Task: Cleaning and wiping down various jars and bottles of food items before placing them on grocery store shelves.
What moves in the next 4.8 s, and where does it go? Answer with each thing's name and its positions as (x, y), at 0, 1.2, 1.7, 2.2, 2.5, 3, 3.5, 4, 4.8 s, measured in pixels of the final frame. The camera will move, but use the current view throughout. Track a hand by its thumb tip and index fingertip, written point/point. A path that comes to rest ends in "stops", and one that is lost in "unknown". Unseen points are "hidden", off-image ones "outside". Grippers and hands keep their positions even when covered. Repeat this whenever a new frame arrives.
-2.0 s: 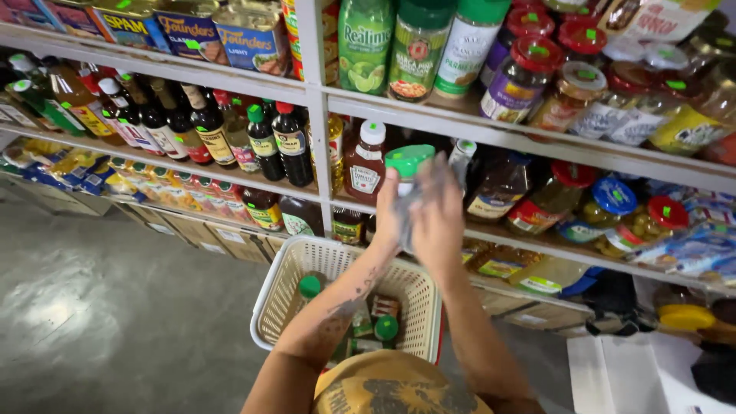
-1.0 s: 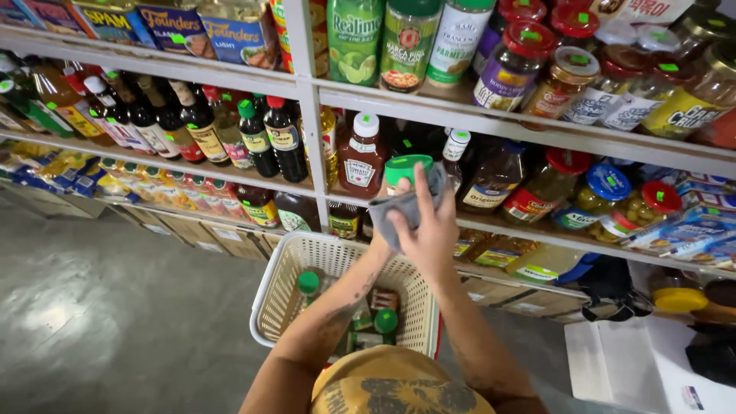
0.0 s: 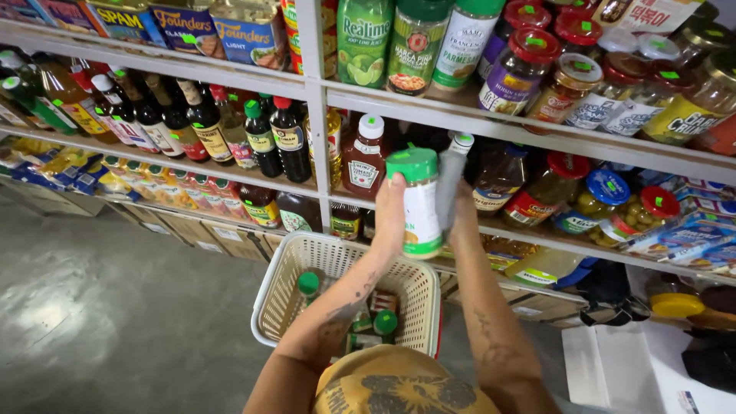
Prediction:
gray cleaning cloth: (450, 190) (410, 231) (451, 208) (447, 190) (437, 198) (438, 216) (471, 96) (466, 94) (461, 104)
green-lidded parmesan jar: (417, 202) (410, 190) (402, 186) (414, 199) (406, 180) (447, 146) (496, 22) (480, 27) (480, 20)
green-lidded parmesan jar: (467, 41) (467, 41) (467, 41) (467, 41) (467, 41) (467, 41) (467, 41) (467, 41) outside
left hand: (401, 172)/(414, 173) (414, 177)/(408, 172) (376, 156)/(394, 157) (400, 165)/(414, 168) (379, 167)/(389, 156) (454, 164)/(422, 110) (472, 61)/(463, 10) (465, 66)/(450, 31) (459, 58)/(453, 38)
right hand: (453, 183)/(442, 174) (408, 216)/(435, 182) (454, 201)/(463, 185) (434, 191)/(433, 180) (453, 186)/(439, 188) (419, 204)/(468, 154) (470, 80)/(524, 30) (463, 85)/(503, 47) (464, 82)/(487, 70)

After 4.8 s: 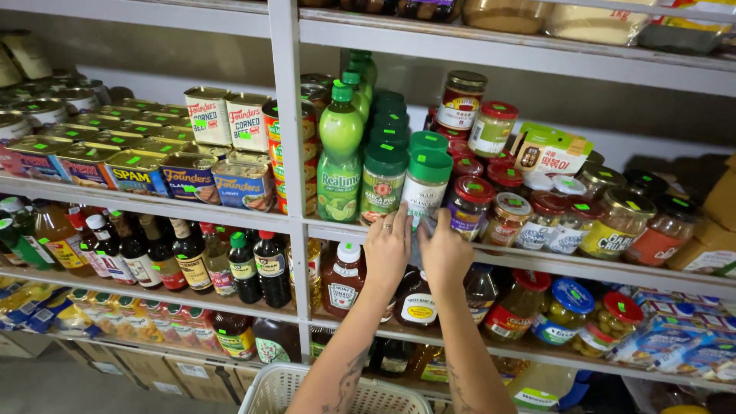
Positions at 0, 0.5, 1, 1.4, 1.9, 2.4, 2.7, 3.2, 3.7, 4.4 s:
gray cleaning cloth: (420, 245) (419, 250) (411, 286) (410, 288) (413, 280) (386, 411) outside outside (382, 393) (431, 336)
green-lidded parmesan jar: (424, 191) (427, 190) (426, 186) (422, 185) (428, 212) stops
green-lidded parmesan jar: outside outside outside outside outside outside outside outside (373, 393) (401, 345)
left hand: (412, 216)/(406, 203) (424, 231)/(417, 210) (428, 230)/(417, 206) (426, 229)/(413, 205) (427, 230)/(415, 213) (383, 390)/(375, 383) outside outside outside/(363, 380) (387, 319)/(393, 308)
right hand: (421, 228)/(437, 220) (422, 243)/(430, 221) (412, 255)/(422, 217) (410, 254)/(421, 217) (415, 242)/(422, 230) (387, 388)/(400, 379) outside outside outside/(378, 387) (426, 322)/(423, 313)

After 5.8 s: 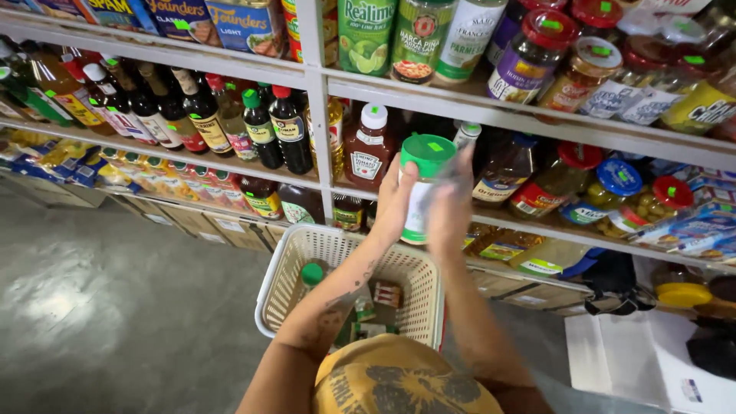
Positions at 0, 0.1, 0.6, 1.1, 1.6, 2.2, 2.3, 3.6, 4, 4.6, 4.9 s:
gray cleaning cloth: (446, 184) (455, 174) (439, 209) (448, 184) (442, 204) (447, 186) (414, 189) (421, 182) (436, 212) (472, 178) (443, 182)
green-lidded parmesan jar: (423, 187) (421, 187) (413, 185) (413, 189) (407, 181) (415, 185) (406, 170) (413, 171) (401, 176) (417, 194) (422, 206)
left hand: (413, 158)/(419, 147) (405, 157)/(418, 149) (390, 152)/(403, 148) (401, 151)/(416, 152) (379, 140)/(401, 131) (411, 158)/(417, 159) (403, 152)/(411, 153) (413, 155)/(411, 145) (360, 149)/(403, 153) (416, 187)/(418, 168) (437, 233)/(420, 183)
right hand: (440, 183)/(450, 157) (462, 168)/(448, 164) (441, 189)/(424, 187) (456, 168)/(427, 173) (432, 174)/(423, 172) (430, 176)/(444, 154) (395, 195)/(434, 160) (407, 190)/(448, 149) (412, 220)/(427, 195) (474, 159)/(475, 147) (428, 169)/(429, 164)

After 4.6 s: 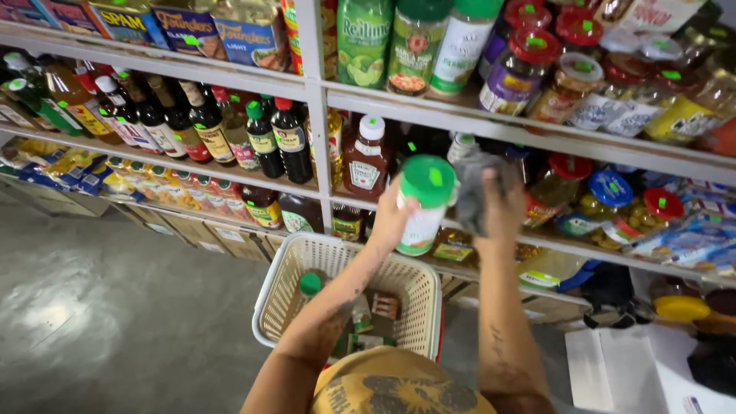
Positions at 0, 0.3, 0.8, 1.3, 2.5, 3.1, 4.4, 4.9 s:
gray cleaning cloth: (477, 190) (448, 194) (427, 214) (440, 192) (451, 204) (440, 196) (453, 199) (458, 181)
green-lidded parmesan jar: (423, 205) (428, 217) (413, 191) (410, 196) (418, 190) (415, 190) (421, 175) (413, 178)
left hand: (421, 198)/(423, 180) (442, 245)/(425, 195) (411, 183)/(406, 163) (405, 172)/(408, 163) (397, 159)/(412, 152) (415, 164)/(421, 163) (396, 151)/(403, 132) (364, 149)/(407, 147)
right hand: (480, 171)/(481, 159) (434, 180)/(434, 176) (423, 201)/(451, 168) (414, 194)/(435, 165) (457, 187)/(443, 176) (426, 197)/(430, 182) (447, 202)/(443, 192) (458, 194)/(453, 184)

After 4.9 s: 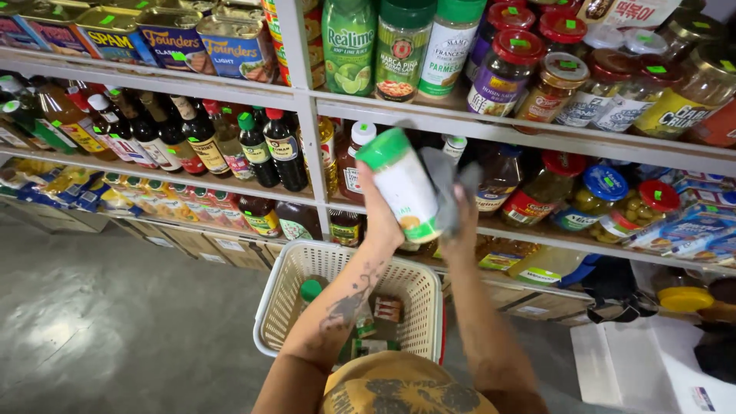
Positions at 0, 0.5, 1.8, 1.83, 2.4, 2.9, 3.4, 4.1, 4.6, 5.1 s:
gray cleaning cloth: (449, 187) (468, 203) (461, 90) (459, 89) (455, 91) (453, 92) (454, 91) (452, 80) stops
green-lidded parmesan jar: (449, 46) (449, 46) (449, 46) (449, 46) outside outside outside outside stops
green-lidded parmesan jar: (403, 186) (407, 178) (464, 25) (468, 27) (472, 31) (470, 36) (469, 34) (469, 28) (470, 29) (472, 22)
left hand: (353, 160)/(396, 156) (376, 152)/(393, 145) (445, 76)/(438, 36) (445, 79)/(440, 39) (446, 86)/(438, 60) (439, 89)/(435, 65) (442, 91)/(435, 70) (434, 94)/(433, 94) (432, 89)/(437, 87) (433, 87)/(440, 85)
right hand: (449, 201)/(443, 191) (460, 199)/(481, 160) (460, 97)/(495, 45) (459, 98)/(494, 51) (463, 103)/(488, 75) (464, 96)/(483, 83) (466, 102)/(480, 90) (462, 90)/(477, 67) (455, 98)/(482, 59) (451, 99)/(476, 62)

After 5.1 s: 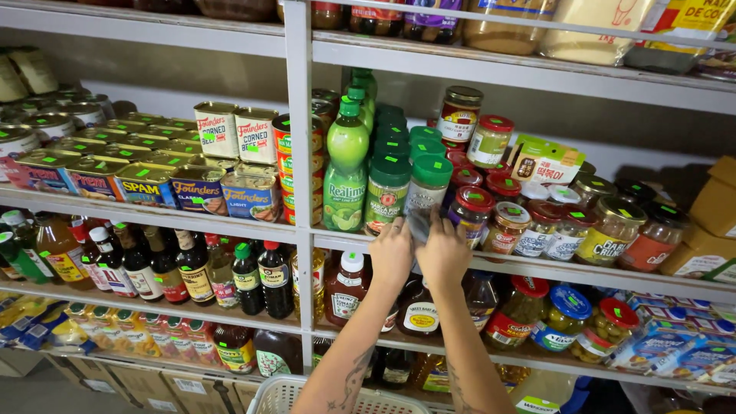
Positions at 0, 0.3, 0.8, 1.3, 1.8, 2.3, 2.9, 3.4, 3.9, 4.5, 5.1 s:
gray cleaning cloth: (417, 228) (416, 226) (419, 229) (415, 230) (415, 229) (437, 309) outside outside outside (412, 409) (472, 365)
green-lidded parmesan jar: (428, 189) (427, 189) (428, 186) (426, 184) (424, 182) hidden hidden hidden hidden (445, 221) (445, 221)
green-lidded parmesan jar: hidden hidden hidden hidden hidden hidden outside outside outside (421, 357) (442, 381)
left hand: (404, 231)/(409, 230) (403, 234)/(408, 234) (412, 237)/(413, 222) (409, 242)/(410, 242) (411, 242)/(406, 246) (411, 307)/(422, 283) outside outside outside (426, 403)/(416, 374) outside/(433, 352)
right hand: (418, 238)/(434, 213) (417, 239)/(431, 214) (419, 241)/(431, 216) (423, 241)/(429, 221) (417, 242)/(428, 221) (423, 301)/(426, 282) outside outside outside (440, 378)/(433, 364) (451, 332)/(446, 332)

